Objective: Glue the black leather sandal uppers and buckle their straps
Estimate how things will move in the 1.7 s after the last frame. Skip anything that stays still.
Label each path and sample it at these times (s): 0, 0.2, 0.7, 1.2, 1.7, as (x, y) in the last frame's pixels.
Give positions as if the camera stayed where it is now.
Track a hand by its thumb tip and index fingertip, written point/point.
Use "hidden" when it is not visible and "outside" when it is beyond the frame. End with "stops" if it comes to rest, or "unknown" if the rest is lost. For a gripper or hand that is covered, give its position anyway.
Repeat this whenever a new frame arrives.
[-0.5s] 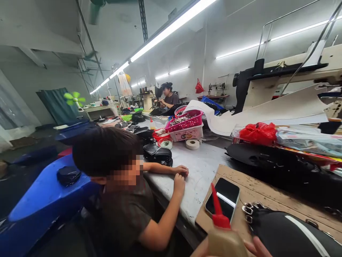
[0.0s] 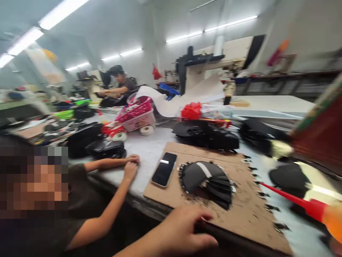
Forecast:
black leather sandal upper with buckle: (200, 175) (200, 175) (202, 167) (205, 166) (204, 174)
left hand: (218, 242)/(218, 220) (206, 185)/(205, 177) (190, 169)/(190, 166) (207, 164)/(205, 157) (195, 187)/(192, 176)

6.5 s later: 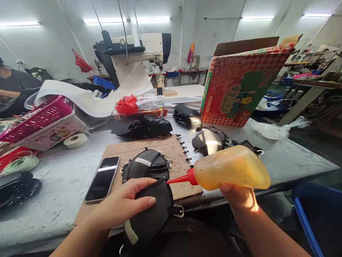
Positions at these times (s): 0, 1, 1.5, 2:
black leather sandal upper with buckle: (150, 214) (147, 204) (148, 202) (177, 169)
left hand: (157, 198)/(160, 185) (157, 184)/(156, 172) (157, 183)/(156, 172) (182, 156)/(180, 155)

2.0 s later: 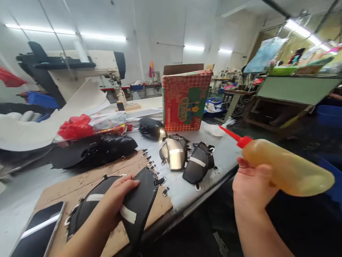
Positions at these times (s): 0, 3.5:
yellow glue bottle with red nozzle: (283, 168) (223, 167)
black leather sandal upper with buckle: (138, 202) (197, 167)
left hand: (143, 184)/(142, 183) (110, 210)/(98, 195)
right hand: (261, 158)/(256, 153) (233, 172)/(221, 166)

